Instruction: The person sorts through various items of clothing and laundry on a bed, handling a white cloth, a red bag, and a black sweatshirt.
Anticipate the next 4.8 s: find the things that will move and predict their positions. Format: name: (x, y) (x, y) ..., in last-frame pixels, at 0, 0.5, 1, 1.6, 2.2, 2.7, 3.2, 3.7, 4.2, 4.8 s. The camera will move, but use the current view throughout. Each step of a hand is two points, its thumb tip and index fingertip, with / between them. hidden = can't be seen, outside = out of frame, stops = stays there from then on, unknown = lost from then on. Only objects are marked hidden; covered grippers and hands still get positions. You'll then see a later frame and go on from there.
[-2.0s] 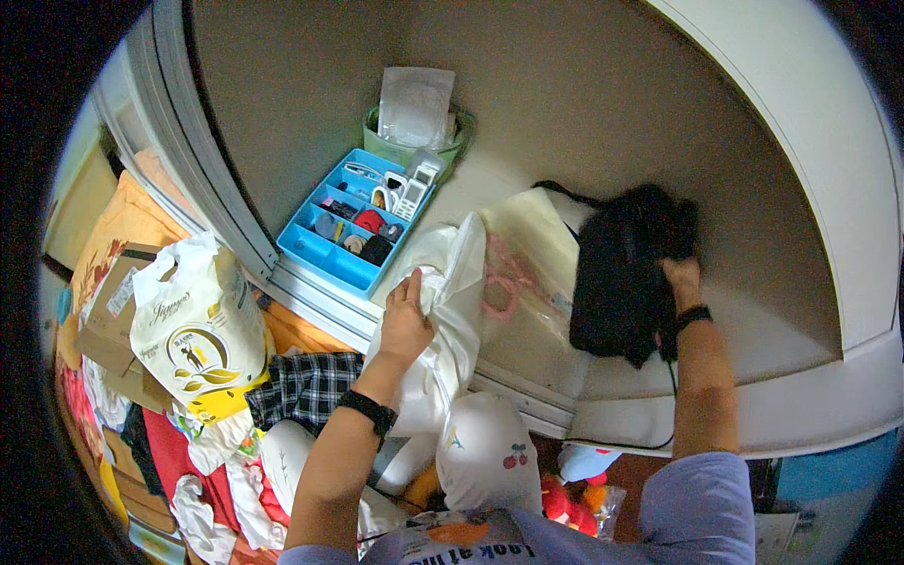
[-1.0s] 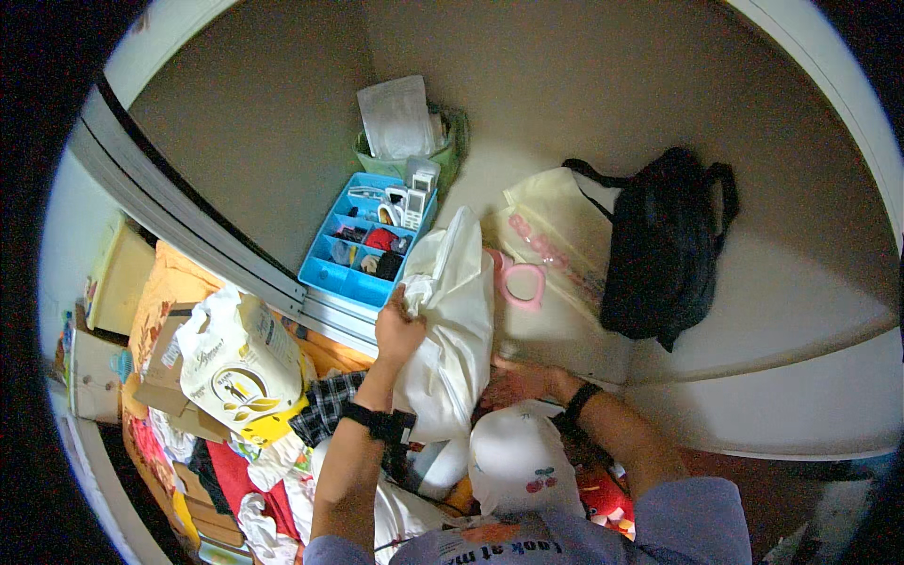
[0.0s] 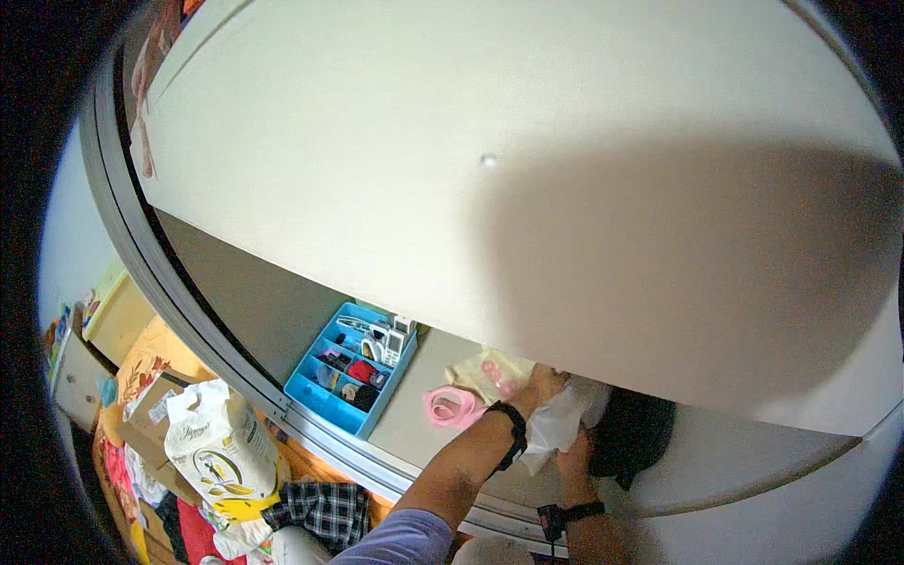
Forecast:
white tote bag: (562, 417) (580, 372) (573, 367) (551, 395) stops
white and yellow tissue pack: (226, 452) (226, 452) (226, 452) (226, 452) (246, 450) (250, 454) (212, 425) (416, 349) (491, 290) (496, 297)
left hand: (568, 364)/(558, 339) (524, 403)/(520, 374) (367, 437)/(364, 410) (187, 468)/(174, 454) (260, 499)/(234, 490) (268, 496)/(245, 488) (245, 483)/(220, 467) (263, 485)/(255, 465) (292, 487)/(290, 474) (305, 486)/(309, 478)
right hand: (583, 416)/(576, 403) (535, 447)/(549, 431) (546, 397)/(551, 366) (350, 417)/(344, 398) (221, 456)/(208, 402) (232, 463)/(210, 425) (190, 439)/(172, 395) (414, 327)/(399, 284) (505, 280)/(494, 244) (507, 279)/(501, 255)

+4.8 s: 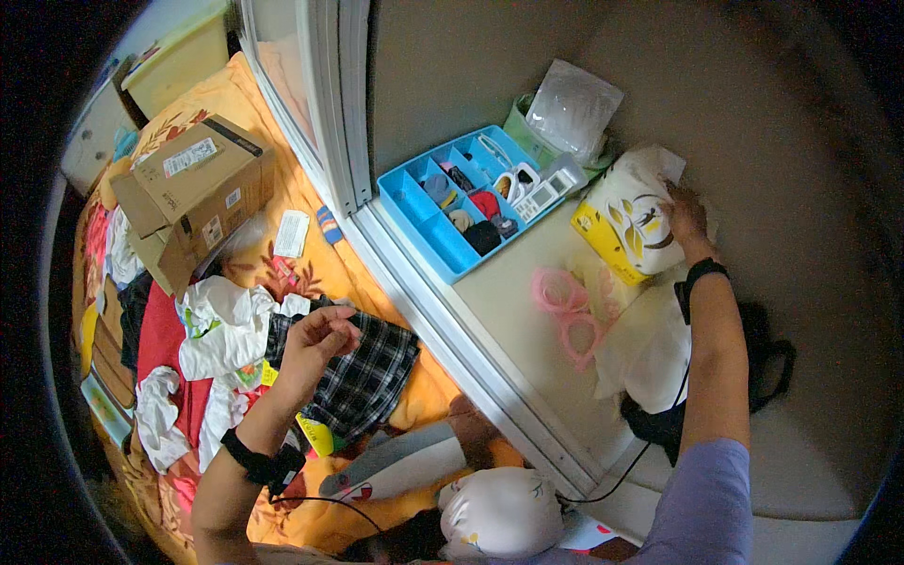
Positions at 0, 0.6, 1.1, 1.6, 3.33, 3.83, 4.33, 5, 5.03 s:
pink plastic rings: (568, 312) (568, 312) (547, 293) (551, 381) (605, 446) stops
black plaid skirt: (356, 374) (356, 374) (356, 374) (356, 374) (336, 365) (338, 381) (484, 349) (749, 326) (749, 329)
left hand: (346, 326)/(353, 315) outside outside outside unknown
right hand: (662, 208)/(668, 183) (599, 247)/(604, 243) (557, 312)/(559, 300) (579, 388)/(575, 375) (346, 353)/(346, 313) (341, 375)/(342, 347) (525, 344)/(509, 331) (754, 349)/(770, 334) (759, 345)/(773, 330)

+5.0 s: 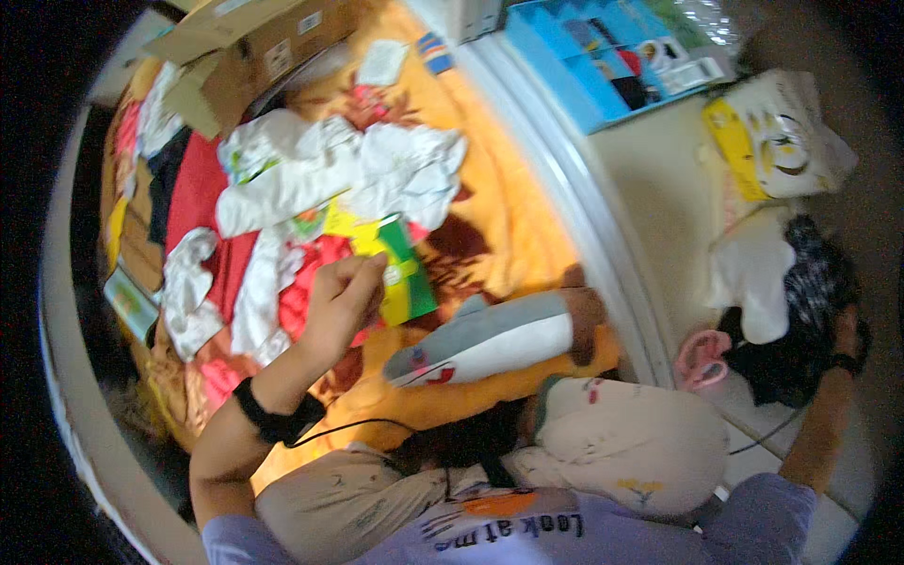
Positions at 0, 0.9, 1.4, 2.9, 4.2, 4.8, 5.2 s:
black plaid skirt: (816, 282) (797, 277) stops
grey and white shark plush: (487, 339) (470, 333) (428, 221) (403, 405) stops
green and yellow medicine box: (398, 271) (398, 271) (398, 271) (307, 226) (371, 194) (314, 173) (307, 160)
left hand: (355, 271)/(347, 316) (394, 379)/(395, 336) (254, 245)/(262, 253) (256, 259)/(250, 224) (283, 355)/(241, 317) (261, 230)/(286, 211) (266, 237)/(287, 216)
right hand: (824, 302)/(838, 294) (506, 365)/(487, 322) (463, 293)/(461, 248) (318, 296)/(297, 184) (335, 224)/(321, 160) (253, 185)/(196, 205) (283, 159)/(204, 177)

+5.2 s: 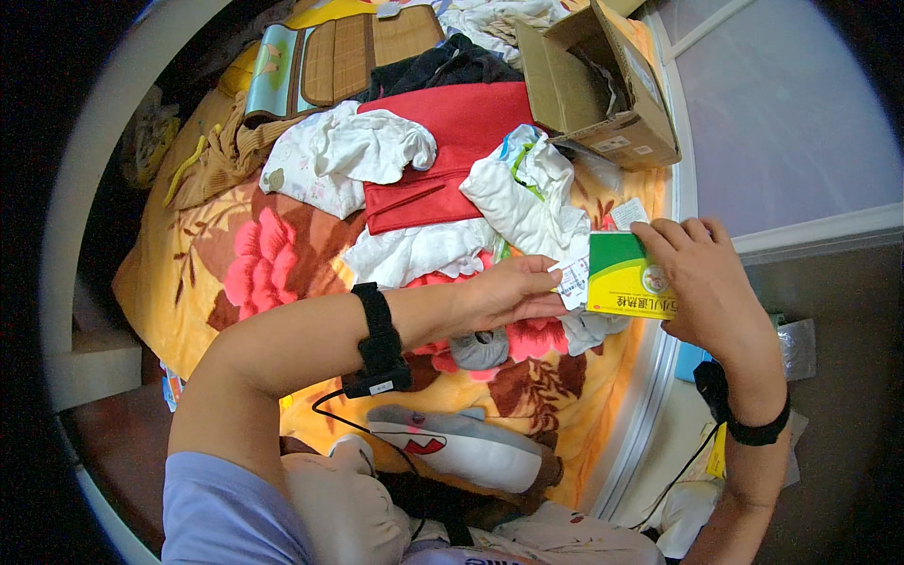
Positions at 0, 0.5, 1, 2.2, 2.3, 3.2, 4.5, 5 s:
green and yellow medicine box: (631, 274) (614, 281) (585, 293) (571, 286) (553, 304) (543, 336) (634, 335) (805, 365)
white medicine blister strip: (572, 280) (559, 253) (548, 267) hidden hidden hidden hidden hidden
left hand: (561, 270)/(574, 272) (536, 253)/(538, 251) (546, 271)/(543, 248) (560, 262)/(579, 227) (553, 268)/(576, 233) (561, 296)/(582, 272) (654, 301)/(670, 291) (721, 335)/(727, 306)
right hand: (673, 292)/(642, 226) (626, 324)/(642, 249) (596, 329)/(617, 263) (586, 289)/(610, 254) (611, 278)/(618, 247) (600, 293)/(592, 288) (681, 329)/(678, 317) (812, 390)/(816, 392)

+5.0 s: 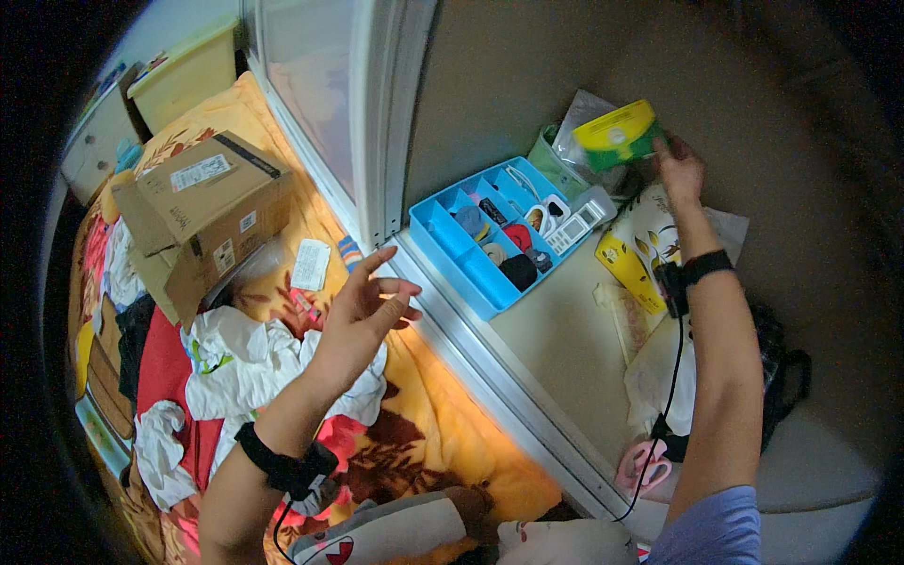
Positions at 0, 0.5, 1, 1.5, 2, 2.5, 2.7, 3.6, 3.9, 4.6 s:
green and yellow medicine box: (617, 136) (585, 150) (597, 158) (587, 162) stops
small white cloth: (360, 384) (360, 384) (360, 384) (360, 384) (350, 375) (377, 480) stops
yellow card: (297, 417) (297, 417) (297, 417) (297, 417) (297, 417) (305, 411) (298, 431) (273, 485) (251, 480) hidden
green and white plastic packet: hidden hidden hidden (272, 411) (272, 411) (272, 411) (272, 411) (264, 356) (233, 394) (221, 475)
white paper sheet: hidden hidden hidden hidden hidden hidden hidden hidden (224, 350) (215, 443)
left hand: (406, 297)/(396, 252) (406, 330)/(403, 309) (360, 394)/(362, 375) (223, 421)/(221, 389) (203, 490)/(187, 472) (272, 473)/(271, 475) (271, 475)/(274, 469) (267, 479)/(266, 467) (244, 476)/(239, 458) (181, 477)/(219, 448)
right hand: (652, 146)/(662, 140) (615, 156)/(619, 153) (614, 170)/(619, 154) (472, 186)/(449, 156) (346, 389)/(321, 347) (319, 418)/(318, 384) (310, 428)/(312, 415) (269, 368)/(276, 351) (237, 376)/(237, 354) (263, 471)/(224, 467)

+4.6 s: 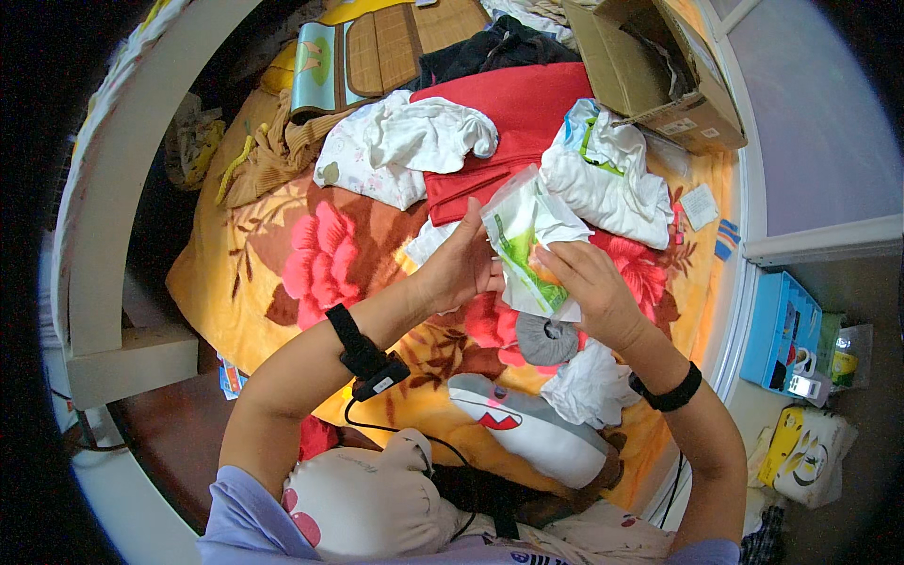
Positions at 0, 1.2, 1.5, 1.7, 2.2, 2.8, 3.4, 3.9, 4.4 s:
yellow card: hidden (465, 307) (369, 355) (334, 372) hidden hidden hidden hidden hidden
green and white plastic packet: (530, 251) (617, 285) (631, 293) stops
white paper sheet: (558, 223) (476, 267) (370, 309) (318, 328) hidden hidden hidden hidden hidden
large thin white bag: (428, 243) (428, 243) (428, 243) (428, 243) (428, 243) (509, 262) (598, 267) (583, 226) (604, 228)
left hand: (466, 196)/(530, 223) (457, 277)/(456, 240) (353, 310)/(359, 303) (297, 333)/(306, 331) (240, 406)/(213, 416) (446, 284)/(440, 242) (512, 311)/(523, 266) (388, 162)/(401, 158) (587, 286)/(566, 207)
right hand: (565, 295)/(547, 252) (616, 272)/(619, 245) (483, 296)/(472, 280) (467, 314)/(456, 302) (503, 282)/(496, 251) (557, 293)/(547, 285) (673, 213)/(645, 213) (674, 224)/(686, 202) (656, 219)/(657, 200)

